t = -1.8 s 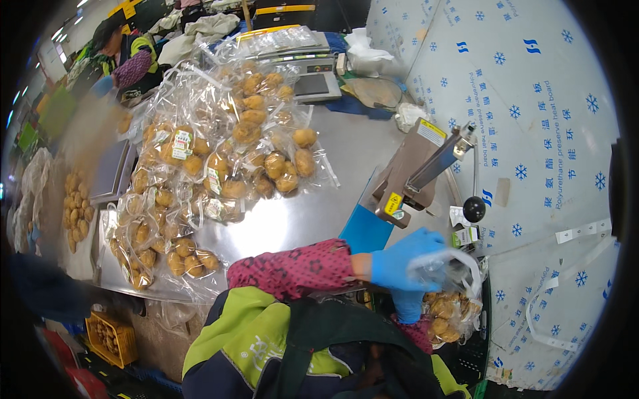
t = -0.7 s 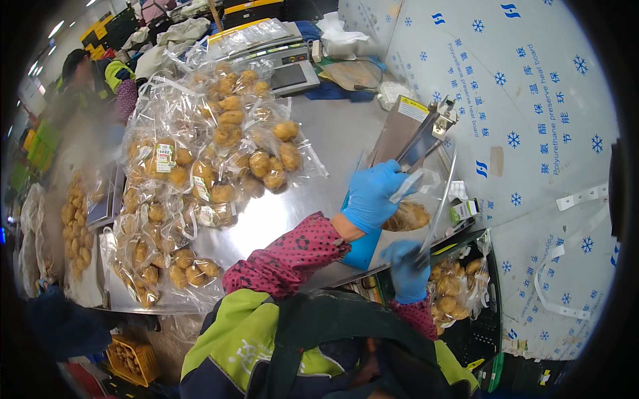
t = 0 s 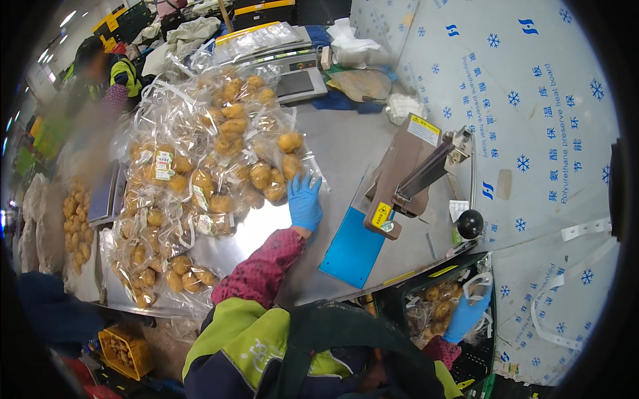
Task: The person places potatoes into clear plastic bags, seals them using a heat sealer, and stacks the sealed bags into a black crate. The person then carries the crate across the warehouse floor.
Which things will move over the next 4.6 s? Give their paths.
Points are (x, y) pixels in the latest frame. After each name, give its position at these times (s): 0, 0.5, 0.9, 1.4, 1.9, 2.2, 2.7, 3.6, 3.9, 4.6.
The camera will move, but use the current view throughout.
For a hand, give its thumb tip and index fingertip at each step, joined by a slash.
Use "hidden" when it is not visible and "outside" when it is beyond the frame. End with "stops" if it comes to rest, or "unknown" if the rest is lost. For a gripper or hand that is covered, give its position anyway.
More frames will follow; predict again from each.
sealer lever with black knob: (470, 223) (470, 223) (470, 223) (470, 223) (470, 223) (470, 223) (470, 223) (470, 223) (461, 210) (464, 222)
clear bag of potatoes: (291, 156) (286, 159) (281, 169) (287, 168) (301, 245) (293, 269) (292, 258) (402, 238) (357, 225) (378, 245)
left hand: (315, 194)/(321, 182) (296, 183)/(298, 184) (293, 221)/(296, 214) (278, 163)/(283, 160) (294, 272)/(301, 267) (274, 274)/(260, 253) (297, 251)/(305, 239) (408, 215)/(418, 205) (367, 180)/(372, 178) (453, 283)/(464, 248)
right hand: (469, 293)/(489, 283) (427, 293)/(436, 279) (365, 274)/(366, 262) (373, 288)/(374, 279) (311, 249)/(328, 220) (269, 233)/(280, 205) (314, 266)/(321, 265) (419, 231)/(423, 223) (481, 189)/(465, 196) (444, 258)/(443, 246)

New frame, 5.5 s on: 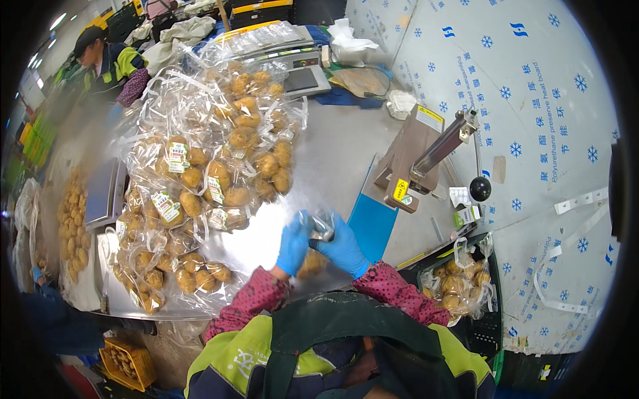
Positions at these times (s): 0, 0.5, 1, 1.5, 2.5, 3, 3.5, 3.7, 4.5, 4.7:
sealer lever with black knob: (480, 189) (480, 189) (480, 189) (401, 285) (481, 190) (481, 190) (481, 190) (481, 190) (468, 196) (402, 282)
clear bag of potatoes: (313, 251) (373, 243) (417, 217) (393, 220) (460, 286) (460, 286) (460, 286) (460, 286) hidden hidden
clear bag of potatoes: (274, 165) (274, 165) (274, 165) (274, 165) (271, 166) (294, 214) (333, 251) (409, 250) (353, 190) (397, 209)
left hand: (307, 217)/(316, 221) (388, 247)/(390, 238) (422, 200)/(426, 195) (415, 190)/(412, 178) (256, 155)/(254, 153) (303, 248)/(304, 242) (347, 264)/(341, 233) (405, 251)/(408, 235) (403, 180)/(399, 173) (412, 183)/(407, 172)
right hand: (316, 240)/(320, 220) (380, 258)/(390, 238) (477, 206)/(463, 196) (408, 276)/(399, 289) (421, 245)/(425, 228) (298, 237)/(304, 206) (338, 276)/(341, 266) (393, 256)/(408, 238) (484, 178)/(476, 196) (407, 278)/(400, 289)

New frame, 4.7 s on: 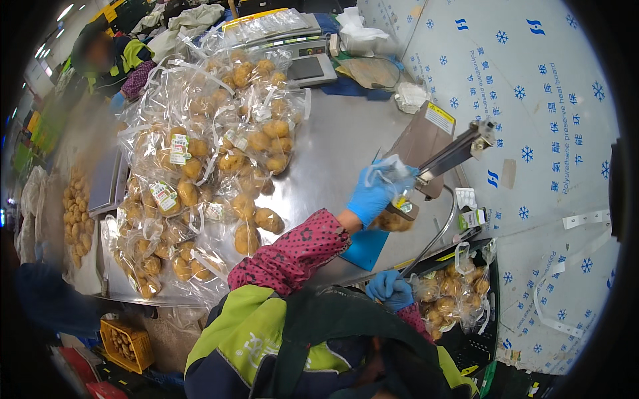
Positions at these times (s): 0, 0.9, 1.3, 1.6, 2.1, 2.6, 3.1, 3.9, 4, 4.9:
sealer lever with black knob: (389, 290) (481, 196) (481, 196) (481, 196) (481, 196) (481, 196) (481, 196) (447, 251) (483, 197) (483, 197)
clear bag of potatoes: (393, 209) (468, 291) (455, 292) (455, 292) (455, 292) (455, 292) (455, 292) hidden hidden hidden
clear bag of potatoes: (272, 143) (272, 143) (281, 184) (310, 234) (333, 236) (354, 229) (417, 208) (408, 222) (382, 210) (442, 292)
left hand: (411, 182)/(405, 171) (230, 140)/(220, 138) (296, 212)/(300, 210) (319, 243)/(306, 218) (323, 209)/(338, 196) (375, 237)/(377, 223) (414, 197)/(425, 190) (430, 189)/(431, 183) (445, 207)/(450, 199) (213, 255)/(211, 248)
right hand: (399, 282)/(391, 293) (484, 261)/(500, 253) (311, 229)/(336, 186) (304, 250)/(297, 240) (331, 241)/(336, 219) (382, 254)/(393, 236) (424, 216)/(433, 211) (451, 237)/(433, 245) (453, 224)/(457, 210) (458, 265)/(466, 254)

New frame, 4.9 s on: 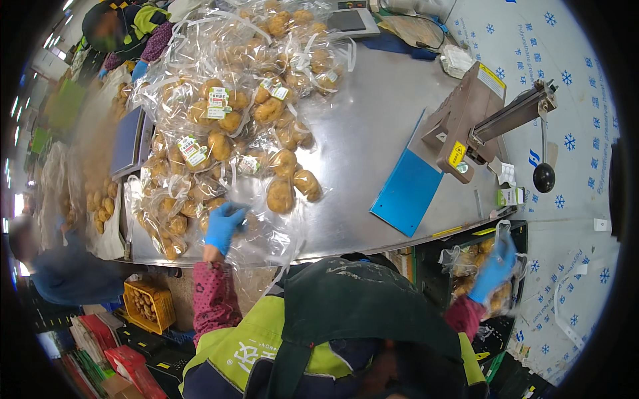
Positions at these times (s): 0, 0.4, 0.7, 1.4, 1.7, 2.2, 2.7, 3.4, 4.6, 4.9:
sealer lever with black knob: (544, 178) (544, 178) (544, 178) (544, 178) (511, 195) (545, 178) (545, 178) (545, 178) (485, 243) (457, 255)
clear bag of potatoes: (290, 184) (330, 200) (377, 218) (462, 164) (438, 181) (443, 160) (499, 272) (493, 279) stops
clear bag of potatoes: (253, 164) (253, 164) (253, 164) (253, 164) (253, 164) (253, 164) (253, 164) (342, 219) (438, 171) (464, 187)
left hand: (246, 212)/(244, 205) (323, 213)/(313, 185) (403, 217)/(398, 202) (480, 151)/(477, 151) (455, 123)/(456, 121) (496, 173)/(498, 161) (332, 123)/(316, 104) (342, 223)/(344, 214) (462, 148)/(451, 131) (476, 159)/(480, 150)
right hand: (498, 243)/(506, 233) (327, 207)/(331, 186) (386, 230)/(401, 207) (536, 170)/(515, 152) (529, 178)/(516, 187) (485, 211)/(486, 199) (535, 276)/(547, 283) (330, 214)/(325, 186) (490, 238)/(476, 255) (458, 245)/(443, 252)

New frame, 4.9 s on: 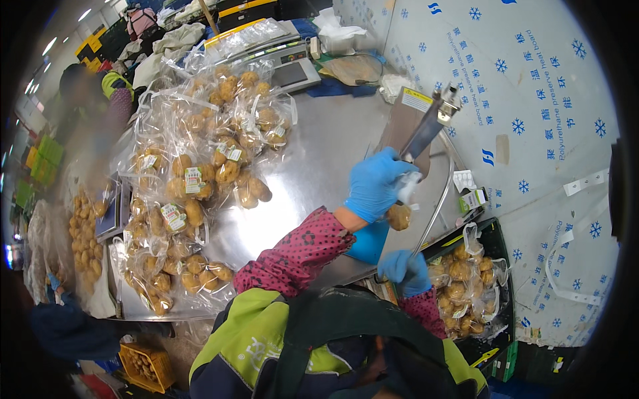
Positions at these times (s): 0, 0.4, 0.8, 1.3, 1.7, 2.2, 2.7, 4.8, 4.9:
sealer lever with black knob: (402, 269) (476, 176) (476, 176) (476, 176) (476, 176) (476, 176) (395, 279) (470, 171) (470, 171)
clear bag of potatoes: (400, 207) (443, 243) (466, 278) (466, 287) (466, 287) (466, 287) (466, 287) hidden hidden
clear bag of potatoes: (175, 217) (175, 217) (175, 217) (271, 261) (338, 234) (420, 209) (388, 208) (475, 282) (475, 282)
clear bag of potatoes: (192, 181) (192, 181) (192, 181) (192, 181) (192, 181) (192, 181) (192, 181) (419, 229) (421, 228)
left hand: (410, 179)/(413, 169) (431, 242)/(446, 211) (230, 215)/(227, 203) (275, 242)/(272, 230) (386, 231)/(390, 229) (418, 189)/(426, 185) (411, 183)/(404, 163) (444, 214)/(443, 204) (438, 202)/(438, 191)
right hand: (413, 260)/(401, 271) (488, 225)/(488, 216) (472, 228)/(480, 215) (288, 251)/(286, 239) (378, 252)/(398, 224) (475, 196)/(461, 186) (401, 265)/(396, 284) (417, 229)/(431, 212) (429, 221)/(440, 205)

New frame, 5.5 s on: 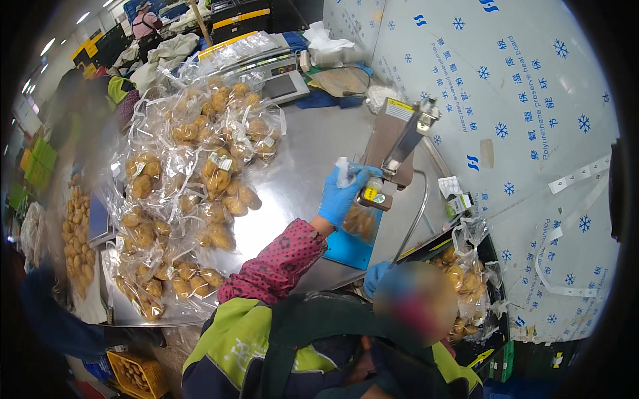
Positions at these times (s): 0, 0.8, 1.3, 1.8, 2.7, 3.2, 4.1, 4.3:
sealer lever with black knob: (383, 279) (461, 176) (461, 176) (461, 176) (451, 167) (393, 274) (457, 171) (457, 171)
clear bag of potatoes: (357, 211) (476, 264) (469, 274) (463, 282) stops
clear bag of potatoes: (216, 235) (216, 235) (218, 231) (267, 249) (379, 199) (389, 214) hidden hidden
clear bag of potatoes: (143, 175) (143, 175) (143, 175) (143, 175) (143, 175) (143, 175) (135, 188) (199, 250)
left hand: (367, 170)/(373, 169) (311, 225)/(312, 215) (207, 221)/(215, 226) (283, 256)/(277, 236) (384, 185)/(389, 178) (394, 184)/(395, 179) (175, 198)/(173, 189) (218, 223)/(218, 216)
right hand: (395, 266)/(388, 282) (501, 237)/(500, 234) (344, 247)/(349, 225) (279, 256)/(286, 251) (459, 166)/(437, 154) (403, 263)/(396, 270) (381, 232)/(384, 216) (266, 267)/(276, 211)

